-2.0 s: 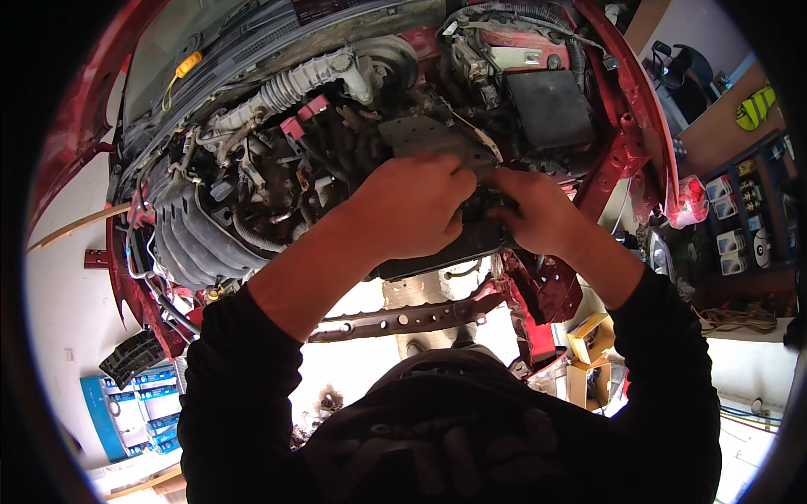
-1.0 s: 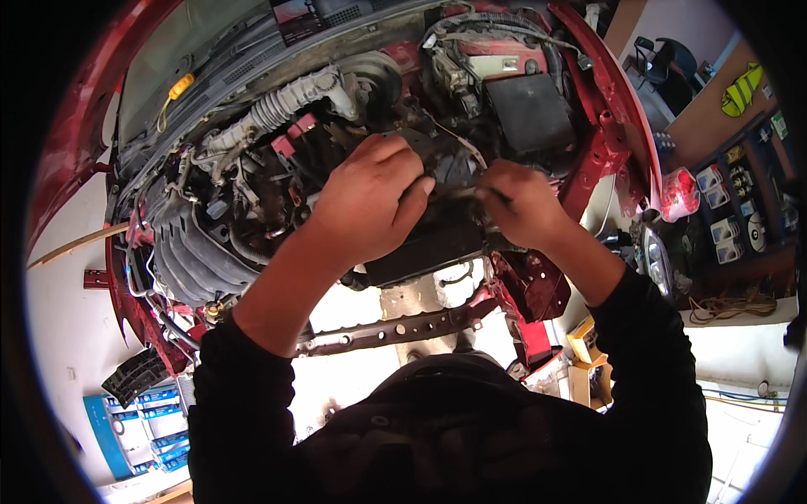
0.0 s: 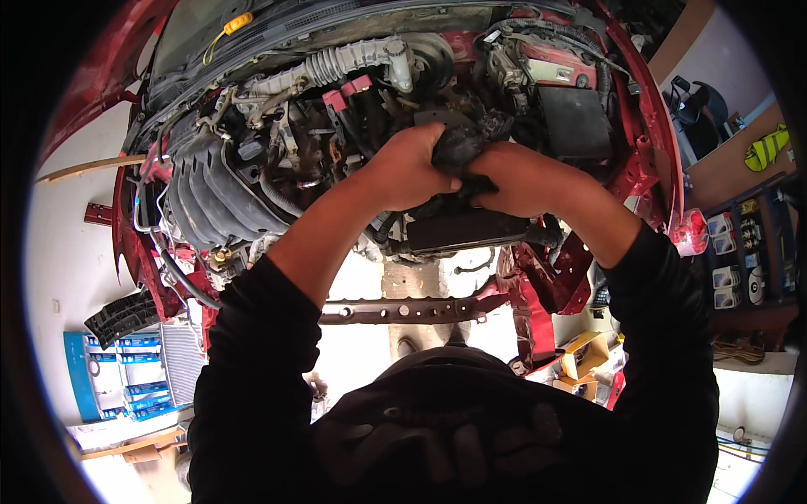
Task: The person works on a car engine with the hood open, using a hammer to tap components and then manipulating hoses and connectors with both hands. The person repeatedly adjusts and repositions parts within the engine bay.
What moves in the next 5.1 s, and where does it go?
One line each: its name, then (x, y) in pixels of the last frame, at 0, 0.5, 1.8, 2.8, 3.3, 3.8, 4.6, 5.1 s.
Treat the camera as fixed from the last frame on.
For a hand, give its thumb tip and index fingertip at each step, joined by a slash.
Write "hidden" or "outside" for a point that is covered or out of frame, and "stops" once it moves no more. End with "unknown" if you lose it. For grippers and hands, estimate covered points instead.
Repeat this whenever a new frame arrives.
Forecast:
black tape-wrapped wiring harness: (456, 149) (457, 156) (423, 123) (383, 126) (386, 156) (403, 153) (403, 153) (445, 147)
left hand: (454, 187)/(455, 149) (457, 190)/(455, 152) (442, 147)/(441, 122) (429, 131)/(416, 110) (412, 192)/(393, 163) (417, 214)/(408, 211) (421, 214)/(403, 204) (445, 184)/(414, 168)
right hand: (479, 205)/(466, 183) (469, 210)/(451, 178) (440, 212)/(426, 180) (463, 195)/(454, 172) (467, 195)/(452, 170) (466, 197)/(456, 173) (462, 197)/(456, 174) (459, 202)/(455, 189)

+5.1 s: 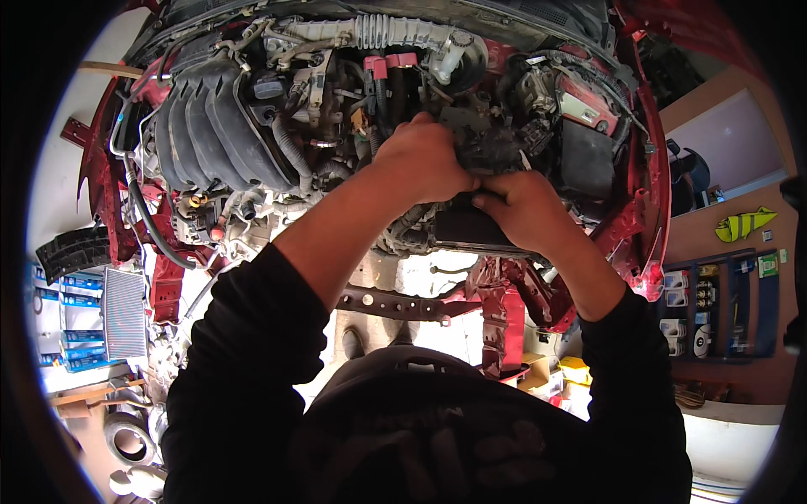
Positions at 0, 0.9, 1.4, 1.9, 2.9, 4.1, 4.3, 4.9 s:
black tape-wrapped wiring harness: (501, 150) (496, 153) (499, 155) (498, 146) (497, 147) (499, 134) (487, 128) (490, 127)
left hand: (468, 184)/(438, 159) (475, 188)/(435, 169) (462, 183)/(443, 150) (462, 183)/(452, 166) (469, 196)/(453, 177) (467, 171)/(479, 142) (480, 171)/(498, 144) (496, 172)/(503, 142)
right hand: (477, 204)/(475, 191) (484, 204)/(486, 206) (495, 210)/(491, 185) (483, 216)/(466, 182) (485, 220)/(475, 188) (508, 201)/(506, 190) (478, 201)/(488, 201) (472, 198)/(487, 192)

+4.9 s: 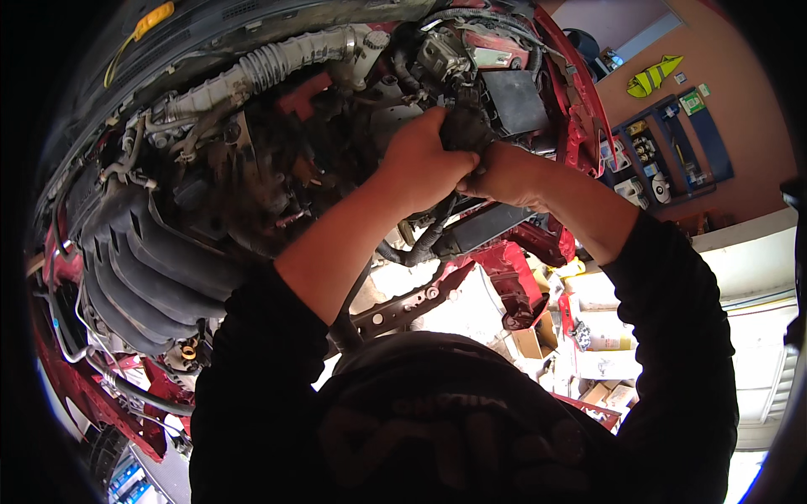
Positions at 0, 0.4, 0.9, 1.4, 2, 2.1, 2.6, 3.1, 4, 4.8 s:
left hand: (470, 163)/(457, 129) (469, 159)/(458, 118) (423, 154)/(404, 110) (424, 138)/(407, 99) (529, 351)/(547, 318) (535, 392)/(554, 367) (532, 440)/(546, 428) (524, 442)/(533, 432) (526, 439)/(527, 428) (483, 369)/(475, 361)
right hand: (450, 192)/(454, 177) (448, 196)/(457, 187) (395, 183)/(409, 177) (426, 195)/(439, 180) (467, 411)/(468, 409) (461, 427)/(459, 425) (439, 460)/(428, 459) (405, 475)/(396, 472) (494, 458)/(489, 454) (522, 444)/(514, 442)

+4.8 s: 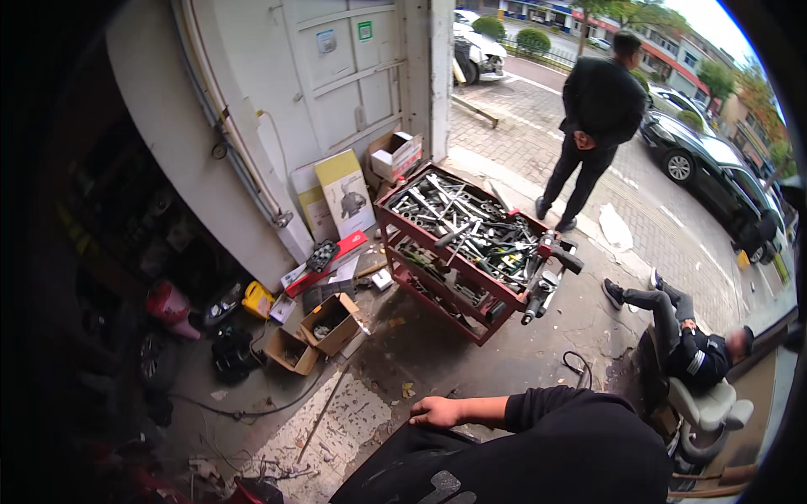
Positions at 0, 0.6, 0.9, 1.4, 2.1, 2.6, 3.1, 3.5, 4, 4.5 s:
left hand: (342, 473)/(342, 472) outside unknown
right hand: (410, 422)/(414, 422) (328, 485)/(322, 486) outside unknown

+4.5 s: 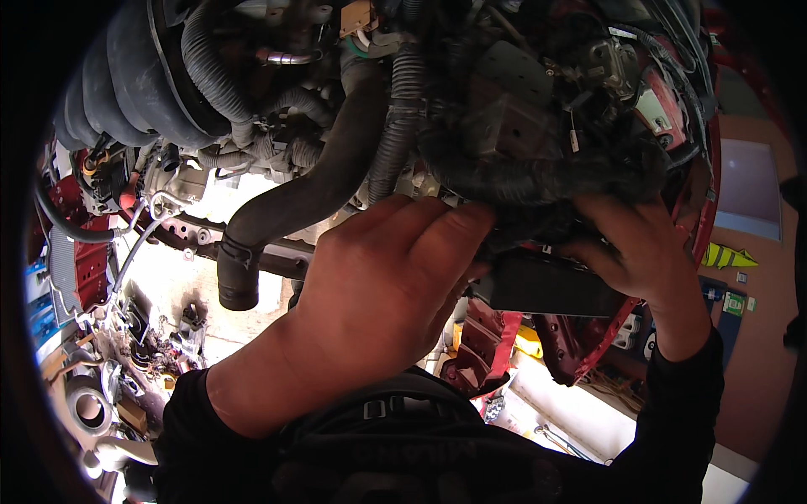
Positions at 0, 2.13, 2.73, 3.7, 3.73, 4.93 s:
black tape-wrapped wiring harness: (593, 174) (550, 140) (559, 144) (609, 108) (611, 107) (618, 111)
small black electrical connector plug: hidden hidden hidden (541, 225) (541, 225) (514, 207)
left hand: (466, 269)/(481, 212) (515, 191)/(483, 149) (528, 202)/(479, 145) (475, 234)/(492, 159) (468, 240)/(481, 173) (434, 210)/(449, 199)
right hand: (571, 251)/(571, 197) (514, 228)/(525, 187) (520, 224)/(535, 192) (565, 177)/(549, 172) (567, 177)/(553, 176) (559, 169)/(560, 180)

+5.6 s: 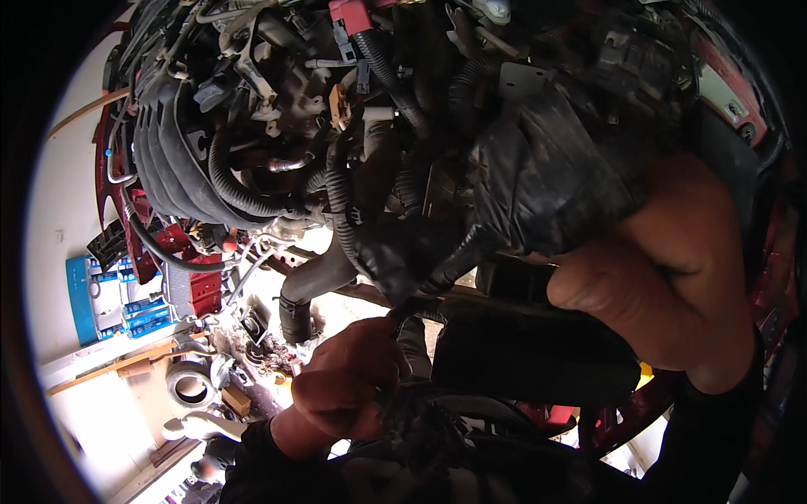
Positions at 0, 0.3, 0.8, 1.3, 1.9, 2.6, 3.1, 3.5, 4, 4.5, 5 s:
black tape-wrapped wiring harness: (555, 170) (583, 192) (563, 209) (542, 167) (533, 148) (532, 151) (545, 157) (544, 142) (563, 133) (583, 156) (607, 168)
small black electrical connector plug: (422, 428) (392, 445) (387, 433) (401, 375) (465, 326) (448, 319) (465, 306) (490, 267) (508, 264) (519, 267) (527, 269)
left hand: (408, 408)/(360, 387) (402, 416)/(373, 390) (393, 398)/(365, 373) (382, 364)/(370, 339) (391, 317)/(405, 285) (392, 305)/(387, 277) (411, 304)/(401, 290) (419, 291)/(409, 280) (459, 275)/(442, 268) (470, 268)/(407, 295) (477, 283)/(407, 298)
right hand: (563, 338)/(523, 265) (565, 352)/(536, 226) (560, 376)/(537, 255) (549, 282)/(531, 249) (563, 246)/(518, 218) (566, 247)/(509, 233) (537, 284)/(493, 234) (529, 276)/(500, 212) (550, 285)/(546, 222) (566, 292)/(564, 252) (565, 295)/(557, 245)

